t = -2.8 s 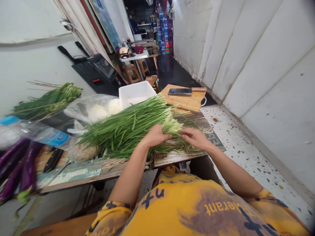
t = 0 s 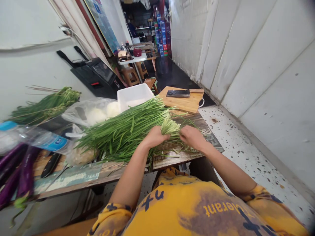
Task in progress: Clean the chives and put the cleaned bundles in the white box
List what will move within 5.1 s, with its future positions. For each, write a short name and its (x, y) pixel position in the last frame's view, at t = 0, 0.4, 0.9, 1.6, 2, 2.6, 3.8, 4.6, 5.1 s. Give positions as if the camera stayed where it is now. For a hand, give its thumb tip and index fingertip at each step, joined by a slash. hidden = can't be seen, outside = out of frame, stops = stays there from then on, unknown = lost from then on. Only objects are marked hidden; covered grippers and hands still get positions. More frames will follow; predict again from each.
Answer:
left hand: (170, 137)/(168, 138) (169, 133)/(168, 132) (169, 134)/(169, 130) (172, 141)/(174, 136) (170, 140)/(171, 137) (167, 134)/(165, 132) (167, 131)/(166, 129) (169, 135)/(170, 130) (169, 136)/(170, 132)
right hand: (181, 135)/(181, 136) (182, 132)/(187, 137) (169, 152)/(172, 150) (174, 138)/(176, 140) (187, 128)/(188, 132) (171, 139)/(174, 139) (182, 139)/(181, 139) (171, 134)/(174, 137) (178, 136)/(178, 132)

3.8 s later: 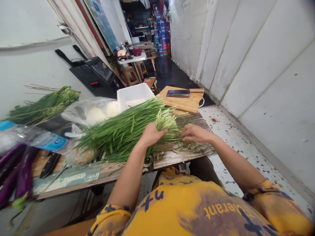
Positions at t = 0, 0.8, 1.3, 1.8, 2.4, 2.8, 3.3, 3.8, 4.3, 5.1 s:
right hand: (182, 139)/(181, 139) (172, 133)/(175, 136) (178, 136)/(178, 132) (174, 131)/(173, 134) (183, 123)/(187, 126) (179, 128)/(179, 131) (178, 128)/(179, 130) (182, 129)/(178, 124) (171, 134)/(173, 135) (181, 126)/(182, 130)

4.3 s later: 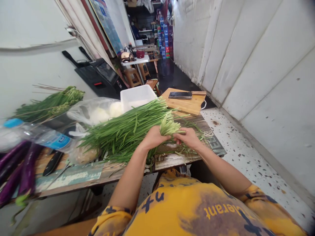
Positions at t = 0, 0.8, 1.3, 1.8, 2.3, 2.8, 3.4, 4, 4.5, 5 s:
thick bundle of chives: (147, 134) (142, 132) (102, 115) (62, 20) (120, 73) (131, 92) (137, 93) (136, 95) stops
left hand: (171, 137)/(172, 133) (166, 131)/(164, 128) (107, 104)/(102, 103) (97, 10)/outside (142, 84)/(146, 86) (147, 108)/(150, 109) (135, 105)/(142, 97) (148, 149)/(150, 146) (173, 155)/(169, 151) (164, 143)/(164, 139)
right hand: (173, 135)/(175, 137) (183, 127)/(184, 131) (150, 143)/(146, 127) (149, 144)/(145, 129) (149, 143)/(145, 130) (150, 144)/(145, 130) (149, 144)/(145, 130) (178, 128)/(177, 130) (174, 141)/(176, 140) (173, 138)/(173, 138)

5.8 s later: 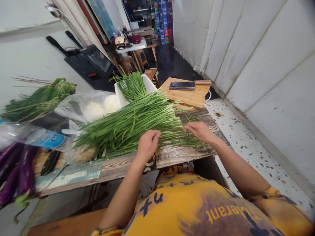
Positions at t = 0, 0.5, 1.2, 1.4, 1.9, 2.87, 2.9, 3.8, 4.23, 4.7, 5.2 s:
left hand: (160, 133)/(162, 134) (166, 134)/(166, 133) (167, 137)/(167, 140) (167, 137)/(166, 141) (168, 137)/(167, 141) (161, 136)/(161, 138) (163, 138)/(162, 139) (166, 139)/(165, 145) (161, 133)/(160, 140) (165, 135)/(165, 136) (168, 136)/(168, 138)
right hand: (183, 128)/(184, 134) (177, 133)/(177, 135) (181, 133)/(180, 135) (180, 136)/(176, 127) (177, 128)/(176, 130) (175, 139)/(178, 141) (174, 139)/(177, 141) (176, 138)/(177, 135) (177, 143)/(176, 142) (177, 138)/(178, 137) (175, 135)/(176, 137)

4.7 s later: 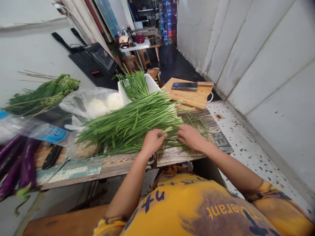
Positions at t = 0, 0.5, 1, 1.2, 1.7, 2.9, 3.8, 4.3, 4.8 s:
left hand: (166, 134)/(166, 136) (169, 135)/(169, 138) (163, 134)/(162, 137) (165, 131)/(165, 136) (172, 135)/(172, 137) (168, 137)/(167, 139) (164, 129)/(165, 130) (172, 136)/(171, 140) (170, 136)/(170, 136)
right hand: (177, 138)/(179, 137) (176, 135)/(177, 137) (182, 133)/(184, 136) (179, 133)/(180, 134) (179, 133)/(179, 135) (182, 133)/(184, 135) (176, 134)/(177, 137) (178, 134)/(180, 135) (180, 138)/(179, 135)

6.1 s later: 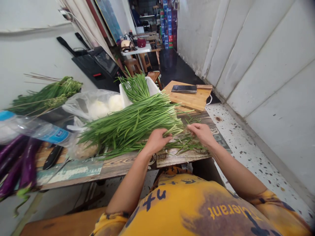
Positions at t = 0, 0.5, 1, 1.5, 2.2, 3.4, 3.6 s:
thin bundle of chives: (152, 139) (153, 140) (144, 136) (151, 139) stops
left hand: (172, 137)/(172, 137) (174, 140)/(175, 138) (160, 126)/(162, 129) (171, 138)/(172, 137) (170, 138)/(170, 138) (166, 131)/(166, 129) (170, 133)/(170, 133)
right hand: (187, 125)/(188, 132) (175, 133)/(178, 140) (179, 133)/(180, 135) (176, 135)/(174, 134) (177, 138)/(178, 138) (180, 132)/(180, 133) (182, 134)/(182, 136)

